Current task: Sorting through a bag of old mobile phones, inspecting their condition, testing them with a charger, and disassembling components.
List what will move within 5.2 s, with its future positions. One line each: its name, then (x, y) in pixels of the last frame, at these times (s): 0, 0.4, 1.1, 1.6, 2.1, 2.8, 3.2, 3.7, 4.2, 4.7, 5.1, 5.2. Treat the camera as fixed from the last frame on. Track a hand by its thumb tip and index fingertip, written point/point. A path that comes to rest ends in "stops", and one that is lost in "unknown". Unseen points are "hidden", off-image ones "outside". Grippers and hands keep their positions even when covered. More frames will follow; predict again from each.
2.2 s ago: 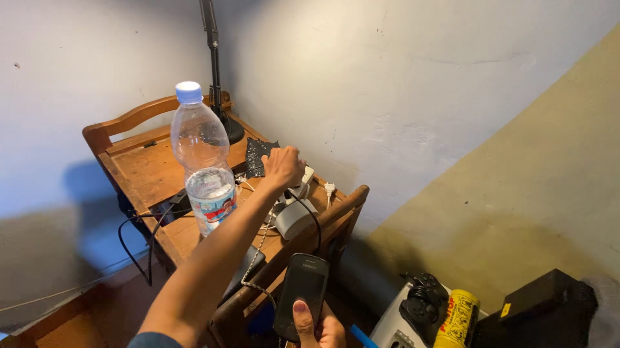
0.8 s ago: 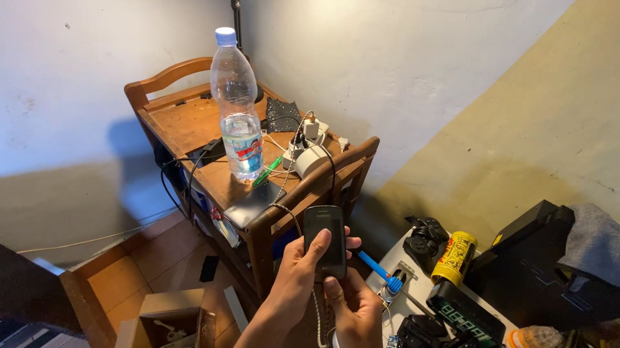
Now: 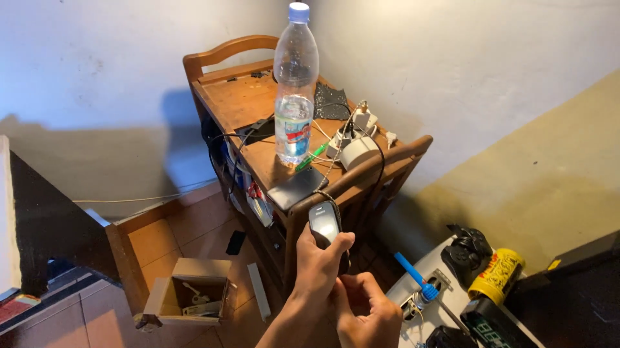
small black mobile phone: (326, 232) (277, 191) (299, 182) (306, 179) hidden hidden hidden hidden hidden hidden hidden hidden
braided charging cable: (334, 205) (335, 216) (333, 208) (337, 217) (367, 246) (365, 261) (357, 259) (346, 250) (342, 248) stops
left hand: (352, 234)/(338, 233) (293, 188)/(280, 186) (299, 183)/(291, 170) (300, 172)/(294, 160) outside outside outside outside stops
right hand: (335, 282)/(337, 286) (329, 277)/(330, 276) (311, 270)/(313, 272) (339, 263)/(339, 262) outside outside outside outside/(453, 344) outside outside outside outside

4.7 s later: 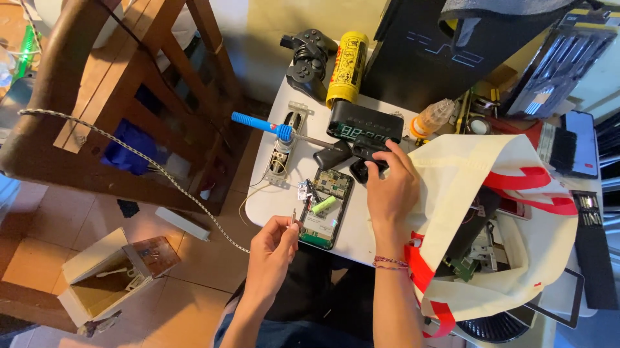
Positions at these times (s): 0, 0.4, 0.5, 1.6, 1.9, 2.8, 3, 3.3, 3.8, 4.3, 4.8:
braided charging cable: (136, 153) (134, 153) (134, 153) (127, 155) (130, 153) (139, 152) (141, 154) (144, 156) (149, 153) (143, 160) (142, 162)
green battery with wired charging board: (321, 203) (321, 203) (321, 203) (279, 203) (285, 203) stops
left hand: (295, 224)/(299, 233) (294, 225)/(299, 234) (296, 226)/(300, 235) (273, 225)/(279, 233) (288, 233)/(292, 231) (305, 240)/(308, 227) (307, 240)/(310, 227) (310, 239)/(309, 226) (286, 229)/(295, 219) (310, 208)/(310, 188) (329, 260)/(329, 216)
right hand: (371, 164)/(373, 159) (389, 171)/(386, 162) (377, 175)/(377, 164) (280, 218)/(279, 200) (312, 212)/(324, 191) (345, 183)/(362, 159) (343, 182)/(358, 157) (317, 210)/(341, 176) (308, 218)/(339, 175) (317, 218)/(341, 176) (330, 215)/(343, 178)

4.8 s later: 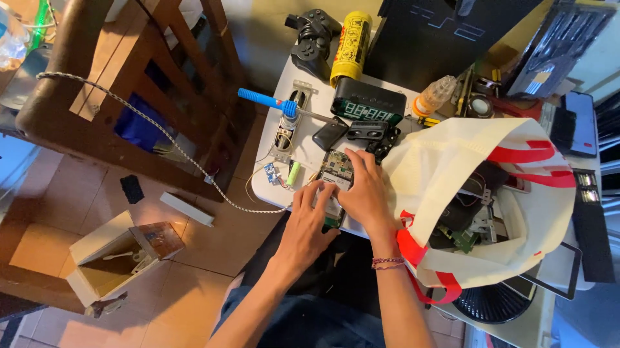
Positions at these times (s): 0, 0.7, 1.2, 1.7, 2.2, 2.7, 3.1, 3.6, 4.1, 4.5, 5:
braided charging cable: (155, 126) (156, 123) (131, 112) stops
backless smartphone with exposed circuit board: (334, 187) (340, 180) (346, 178) (357, 174) (373, 165) (397, 178) (399, 181) (448, 194) (438, 189) (419, 218) (407, 226)
left hand: (333, 232)/(333, 187) (327, 219)/(334, 194) (310, 197)/(317, 180) (315, 195)/(322, 178) (361, 167)/(345, 142) (371, 147)/(378, 139) (373, 188)/(370, 166) (398, 197)/(412, 193) (412, 224)/(430, 203) (389, 177)/(385, 156) (394, 183)/(396, 179)
right hand: (334, 188)/(347, 152) (355, 162)/(368, 141) (365, 170)/(379, 151) (370, 169)/(389, 148) (374, 169)/(390, 150) (375, 183)/(390, 164) (397, 184)/(418, 163) (441, 198)/(425, 158) (430, 197)/(385, 182) (431, 201)/(385, 184) (401, 214)/(387, 198)

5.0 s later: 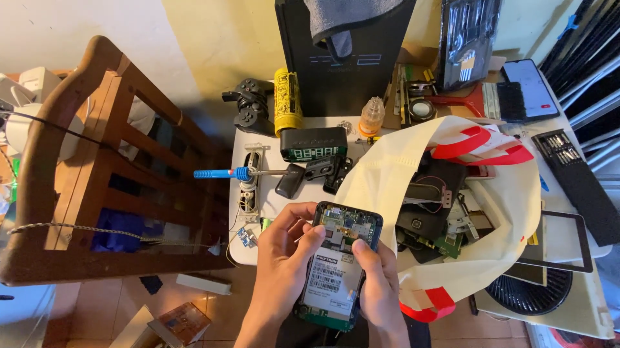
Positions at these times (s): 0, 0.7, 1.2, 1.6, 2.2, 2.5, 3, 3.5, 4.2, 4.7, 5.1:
backless smartphone with exposed circuit board: (338, 266) (346, 264) (347, 264) (349, 263) (353, 263) (349, 264) (350, 263) (359, 264) (363, 264) (356, 264) (357, 264)
left hand: (320, 225)/(327, 218) (311, 224)/(323, 216) (315, 239)/(324, 229) (323, 243)/(327, 226) (327, 245)/(331, 230) (326, 250)/(329, 234) (323, 247)/(318, 225) (318, 255)/(327, 240) (334, 254)/(333, 233) (333, 247)/(331, 224) (333, 249)/(336, 224)
right hand: (359, 243)/(346, 230) (377, 232)/(347, 223) (379, 237)/(351, 228) (378, 244)/(373, 235) (371, 248)/(384, 264) (362, 245)/(355, 234) (365, 245)/(358, 230) (382, 241)/(371, 232) (389, 243)/(376, 225) (367, 244)/(366, 224) (382, 243)/(369, 227)

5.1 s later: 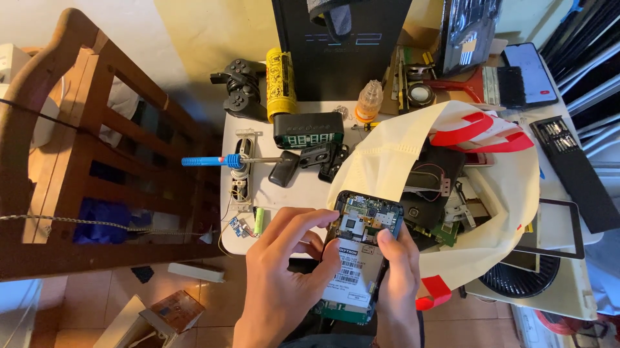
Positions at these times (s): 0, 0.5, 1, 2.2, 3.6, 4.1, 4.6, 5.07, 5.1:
backless smartphone with exposed circuit board: (357, 256) (360, 259) (367, 269) outside outside outside outside outside outside
left hand: (335, 242)/(338, 216) (337, 241)/(344, 227) (343, 250)/(335, 231) outside outside outside outside outside outside
right hand: (383, 234)/(368, 217) (397, 231)/(375, 218) (414, 247)/(385, 214) outside/(399, 303) outside outside outside outside outside

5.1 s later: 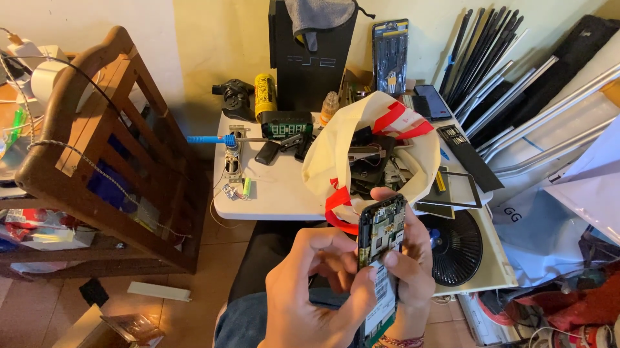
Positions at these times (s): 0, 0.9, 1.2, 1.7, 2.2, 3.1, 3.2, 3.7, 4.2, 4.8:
backless smartphone with exposed circuit board: (379, 271) (359, 250) (356, 249) (366, 260) (384, 275) (385, 272) (383, 269) (377, 261) (380, 261) (370, 257)
left hand: (372, 269)/(353, 250) (354, 253)/(340, 215) (349, 250)/(338, 211) (363, 265)/(348, 234) (358, 282)/(346, 250) (360, 279)/(340, 261) (358, 277)/(339, 263) (354, 270)/(333, 256) (356, 267)/(334, 253) (357, 264)/(336, 246)
right hand: (384, 256)/(376, 193) (363, 238)/(392, 189) (377, 240)/(407, 217) (403, 277)/(439, 286) (419, 345)/outside (423, 307)/(466, 317) (422, 304)/(467, 312) (405, 280)/(461, 285) (412, 283)/(467, 296) (414, 263)/(464, 245)

